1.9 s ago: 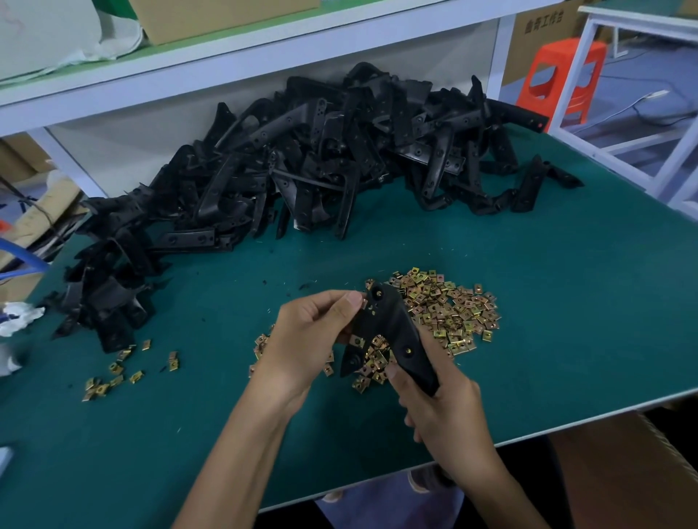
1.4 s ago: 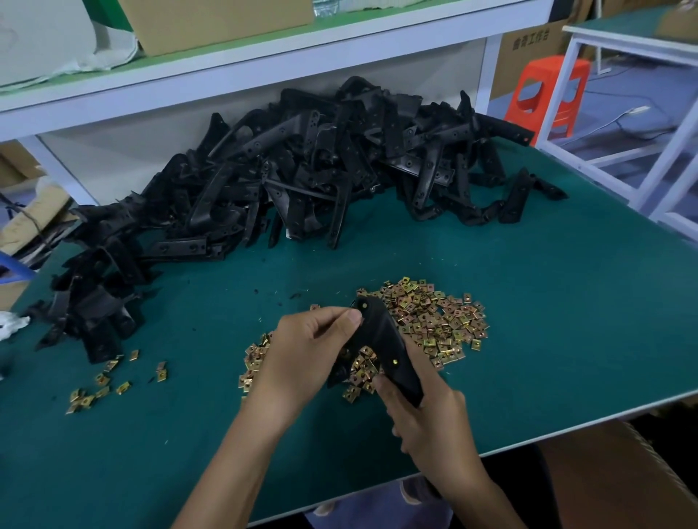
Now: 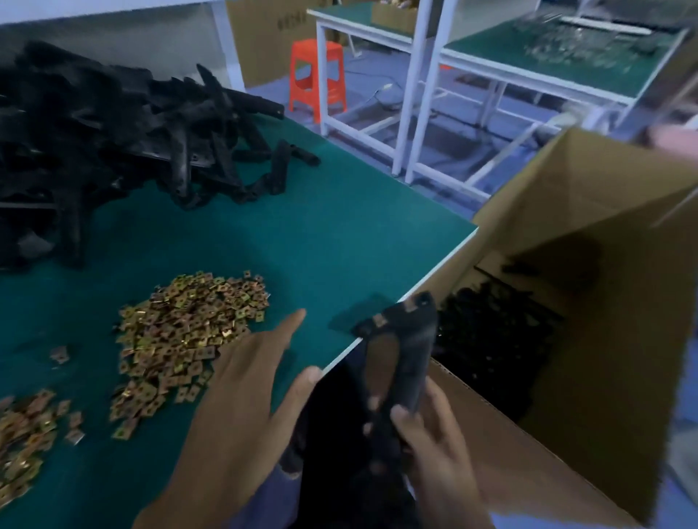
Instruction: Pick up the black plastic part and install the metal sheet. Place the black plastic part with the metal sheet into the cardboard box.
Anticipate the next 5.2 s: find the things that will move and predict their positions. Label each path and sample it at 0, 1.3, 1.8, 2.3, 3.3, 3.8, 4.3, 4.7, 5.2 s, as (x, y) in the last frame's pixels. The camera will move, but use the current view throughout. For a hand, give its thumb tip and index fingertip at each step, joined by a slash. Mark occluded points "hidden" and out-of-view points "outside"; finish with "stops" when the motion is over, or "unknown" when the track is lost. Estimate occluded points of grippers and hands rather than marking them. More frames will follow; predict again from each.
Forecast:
black angled plastic part: hidden hidden hidden hidden (152, 355) (147, 373) (142, 387) (132, 389) (128, 395)
small brass metal clip: hidden hidden hidden hidden hidden hidden (48, 368) (57, 376) (68, 385)

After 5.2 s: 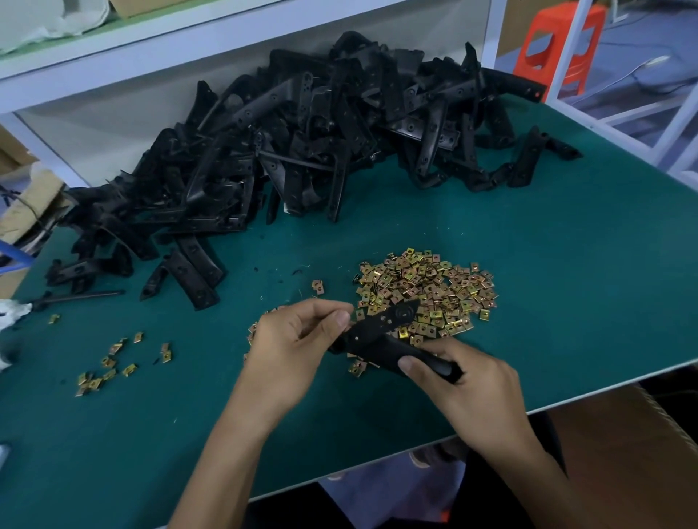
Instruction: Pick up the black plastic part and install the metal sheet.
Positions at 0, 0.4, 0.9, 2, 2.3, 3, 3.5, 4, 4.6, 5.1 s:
black angled plastic part: (382, 346) (385, 341) (395, 331) (381, 345) (380, 346) (377, 347) (378, 348) (380, 353) (385, 351) (397, 346)
small brass metal clip: (350, 321) (351, 319) (370, 310) (351, 331) hidden hidden hidden hidden (346, 340) (358, 323)
small brass metal clip: hidden hidden hidden (353, 287) (366, 299) (371, 299) (375, 304) (377, 315) (377, 321) (393, 309)
left hand: (345, 314)/(355, 311) (364, 336)/(363, 302) (276, 314)/(285, 302) (349, 287)/(357, 283) (366, 300)/(370, 285) (364, 299)/(375, 288) (369, 303)/(379, 294) (376, 317)/(382, 300) (390, 336)/(386, 303) (392, 334)/(380, 303)
right hand: (409, 360)/(413, 355) (411, 353)/(417, 356) (419, 352)/(426, 350) (409, 359)/(420, 357) (408, 361)/(419, 360) (408, 358)/(414, 360) (407, 359)/(415, 361) (414, 345)/(424, 367) (413, 347)/(424, 368) (427, 343)/(426, 358)

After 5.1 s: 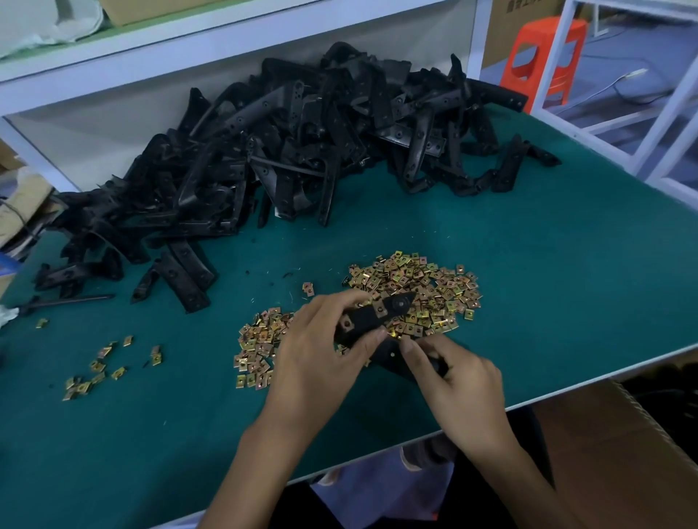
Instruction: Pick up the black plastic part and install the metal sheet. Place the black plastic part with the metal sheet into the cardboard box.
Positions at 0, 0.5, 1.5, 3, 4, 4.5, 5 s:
black angled plastic part: (384, 345) (435, 349) hidden hidden hidden hidden hidden
black angled plastic part: (193, 264) (193, 264) (193, 264) (412, 301) (409, 304) (351, 244) (353, 254)
small brass metal clip: (346, 323) (403, 317) hidden hidden hidden hidden hidden
small brass metal clip: (380, 309) (443, 314) hidden hidden hidden hidden hidden
small brass metal clip: hidden hidden hidden hidden (305, 280) (330, 301) (307, 302)
left hand: (378, 333)/(367, 302) (412, 346)/(411, 299) (225, 311)/(219, 301) (311, 292)/(308, 271) (293, 279)/(306, 276) (319, 299)/(328, 296) (304, 305)/(308, 288)
right hand: (412, 341)/(413, 356) (459, 373)/(458, 373) (483, 354)/(477, 338) (419, 344)/(419, 310) (413, 340)/(412, 325) (336, 303)/(353, 296) (336, 311)/(346, 299)

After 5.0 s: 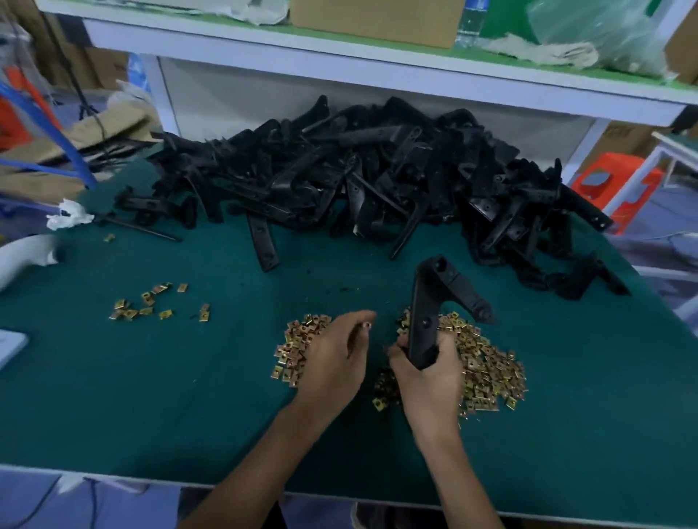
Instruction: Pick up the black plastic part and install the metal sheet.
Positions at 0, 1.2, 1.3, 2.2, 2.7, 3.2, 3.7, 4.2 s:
black angled plastic part: (429, 300) (428, 285) (424, 287) (429, 371) (412, 372) (399, 381) (393, 382) (392, 383)
small brass metal clip: (368, 325) hidden hidden hidden hidden (375, 320) (379, 334) (378, 342)
left hand: (365, 327)/(373, 313) (361, 328)/(365, 312) (357, 327)/(360, 309) (371, 332)/(373, 318) (363, 323)/(365, 305) (367, 320)/(385, 309) (374, 333)/(390, 323) (383, 353)/(392, 330)
right hand: (391, 346)/(409, 340) (398, 334)/(413, 331) (405, 342)/(422, 343) (406, 428)/(435, 370) (414, 417)/(436, 378) (411, 416)/(428, 387) stops

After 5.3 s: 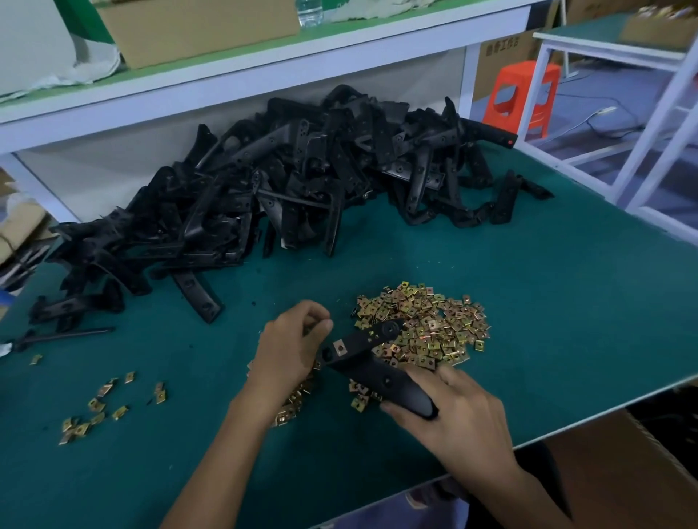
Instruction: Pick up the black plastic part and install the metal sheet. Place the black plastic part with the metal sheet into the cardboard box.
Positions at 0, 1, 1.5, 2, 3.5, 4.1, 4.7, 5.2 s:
black angled plastic part: (197, 296) (197, 296) (197, 296) (197, 296) (197, 296) (183, 284) (463, 339) (456, 341)
small brass metal clip: hidden (362, 324) (365, 331) (364, 341) hidden hidden hidden hidden
left hand: (327, 319)/(329, 321) (361, 327)/(366, 320) (367, 339)/(367, 320) (372, 355)/(368, 332) (263, 328)/(257, 317) (212, 295)/(202, 301) (456, 431)/(434, 375) (342, 334)/(344, 335)
right hand: (388, 403)/(400, 372) (386, 412)/(398, 379) (384, 409)/(394, 372) (383, 410)/(395, 376) (458, 392)/(455, 356) (430, 399)/(421, 374) (435, 379)/(424, 365) (440, 378)/(459, 341)

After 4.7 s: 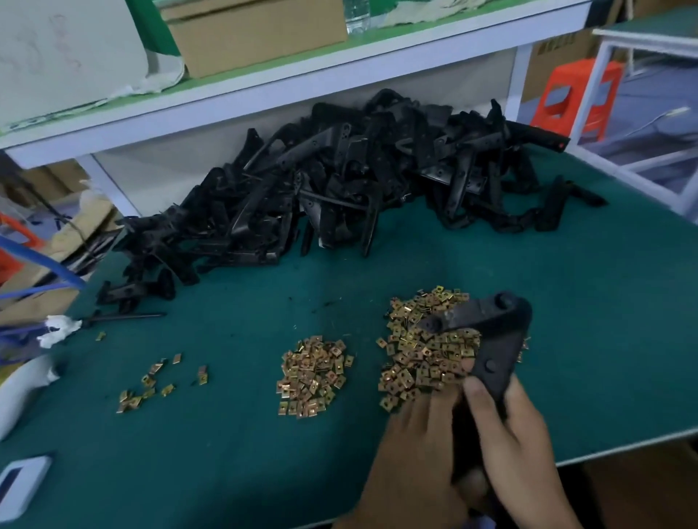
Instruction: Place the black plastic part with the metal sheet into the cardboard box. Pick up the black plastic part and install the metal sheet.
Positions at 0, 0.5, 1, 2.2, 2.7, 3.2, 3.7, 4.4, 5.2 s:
black angled plastic part: (499, 347) (506, 348) (480, 351) (493, 348) (491, 348) (478, 351) (492, 337) (346, 321) (323, 328)
small brass metal clip: hidden hidden (402, 324) (440, 335) (437, 336) (424, 345) (444, 319) (327, 318) (316, 321)
small brass metal clip: hidden hidden hidden hidden hidden (380, 323) (369, 331) (361, 353) (358, 357)
left hand: (487, 440)/(467, 381) (373, 334)/(375, 335) (393, 325)/(403, 319) (351, 333)/(363, 328) (395, 345)/(391, 343) (373, 322)/(383, 320) (362, 328)/(368, 331) (356, 346)/(367, 358) (353, 345)/(357, 364)
right hand: (467, 385)/(456, 370) (473, 385)/(494, 348) (461, 388)/(478, 333) (477, 376)/(479, 350) (477, 381)/(474, 356) (469, 385)/(467, 357) (447, 377)/(478, 379) (361, 359)/(372, 346) (351, 364)/(365, 347)

